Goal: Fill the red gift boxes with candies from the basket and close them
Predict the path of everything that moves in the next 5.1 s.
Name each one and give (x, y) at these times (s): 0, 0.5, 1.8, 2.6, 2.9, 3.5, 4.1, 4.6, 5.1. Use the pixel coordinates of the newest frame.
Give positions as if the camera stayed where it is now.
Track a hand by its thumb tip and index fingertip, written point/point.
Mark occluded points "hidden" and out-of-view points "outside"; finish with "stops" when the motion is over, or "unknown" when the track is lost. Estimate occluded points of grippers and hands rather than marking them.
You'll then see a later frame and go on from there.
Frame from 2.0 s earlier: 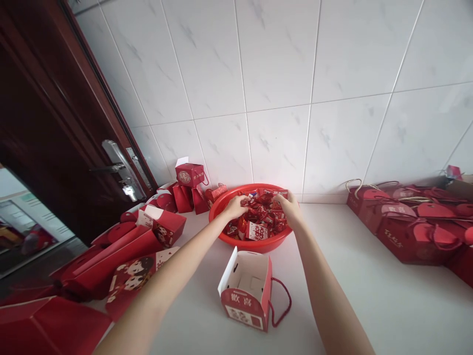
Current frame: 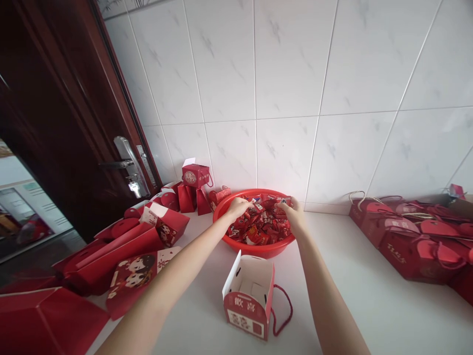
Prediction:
left hand: (255, 207)/(251, 213) (266, 227)/(270, 225) (263, 226)/(265, 219) (273, 205)/(273, 199) (271, 204)/(272, 196) (249, 232)/(255, 222) (247, 223)/(248, 223) (256, 227)/(265, 219) (257, 210)/(262, 204)

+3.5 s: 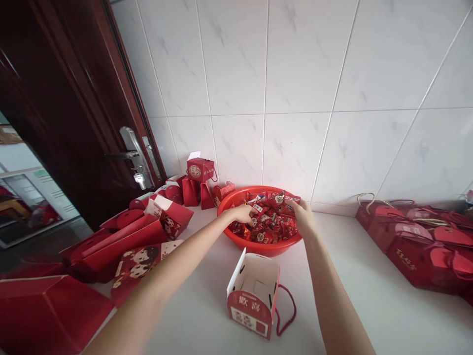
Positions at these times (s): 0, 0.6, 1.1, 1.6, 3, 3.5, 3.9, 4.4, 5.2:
bunch of red wrapped candies: (287, 201) (286, 201) (288, 201) (286, 202) (288, 203) (288, 202) (290, 199) (288, 203) (295, 206)
small orange-red wrapped candy: hidden hidden hidden hidden hidden (259, 204) (249, 202) (254, 210) (253, 230)
left hand: (251, 228)/(258, 219) (251, 220)/(251, 220) (259, 224)/(268, 217) (261, 207)/(266, 202) unknown
right hand: (282, 199)/(285, 198) (284, 198)/(287, 197) (284, 198)/(287, 197) (283, 198)/(285, 198) (284, 198)/(287, 198) (284, 195)/(286, 197) (286, 195)/(289, 198) (286, 198)/(287, 199) (292, 202)/(292, 203)

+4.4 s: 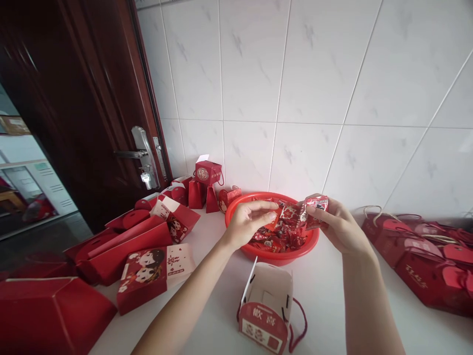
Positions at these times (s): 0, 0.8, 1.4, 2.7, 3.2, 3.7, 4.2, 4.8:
red gift box with cord handles: (266, 308) (266, 308) (266, 308) (266, 308) (266, 309) (267, 313) (269, 308) (278, 306)
bunch of red wrapped candies: (306, 212) (316, 216) (305, 225) (314, 223) (267, 268) (267, 308) (267, 308) hidden
small orange-red wrapped candy: (274, 218) (274, 237) (275, 295) (275, 295) hidden hidden hidden hidden
left hand: (280, 216)/(279, 208) (279, 238)/(285, 227) (282, 238)/(283, 232) (267, 265)/(269, 271) (260, 334)/(269, 289) (256, 335)/(265, 292) (256, 306)/(266, 272) (277, 306)/(279, 277)
right hand: (305, 207)/(303, 207) (314, 212)/(311, 212) (298, 227)/(293, 221) (309, 205)/(307, 210) (268, 262)/(263, 265) (272, 286)/(258, 296) (301, 312)/(290, 321) (299, 297)/(291, 285)

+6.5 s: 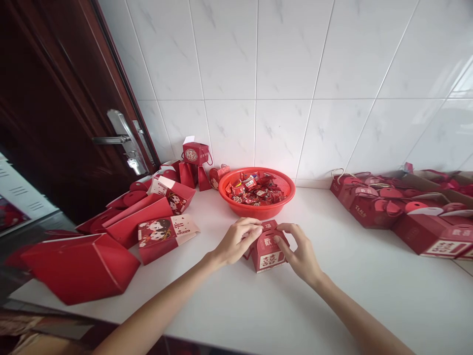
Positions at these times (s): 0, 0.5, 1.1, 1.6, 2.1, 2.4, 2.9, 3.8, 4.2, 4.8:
red gift box with cord handles: (267, 247) (269, 247) (270, 245) (269, 246) (279, 226) (284, 221) (294, 216) (294, 239) (294, 239) (296, 230)
left hand: (262, 231)/(267, 231) (264, 239)/(264, 232) (254, 230)/(259, 219) (252, 212)/(257, 205) (289, 202)/(292, 181) (290, 199)/(296, 172) (291, 206)/(285, 206) (294, 233)/(289, 224) (294, 234)/(290, 224) (296, 232)/(288, 204)
right hand: (277, 235)/(276, 233) (280, 225)/(282, 240) (271, 236)/(270, 236) (272, 234)/(275, 235) (273, 199)/(284, 205) (283, 195)/(287, 197) (288, 181)/(292, 186) (292, 214)/(298, 213) (288, 219)/(295, 219) (291, 205)/(302, 203)

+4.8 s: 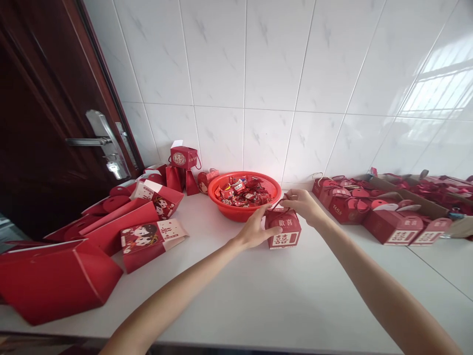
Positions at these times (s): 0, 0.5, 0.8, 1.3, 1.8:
red gift box with cord handles: (282, 228) (304, 217) (339, 217) (369, 223) (364, 226)
left hand: (282, 230)/(275, 205) (271, 244)/(270, 229) (269, 251)/(271, 241) stops
right hand: (277, 204)/(287, 203) (313, 195)/(316, 197) (346, 194)/(351, 197) (375, 198)/(377, 199) (352, 212)/(355, 212)

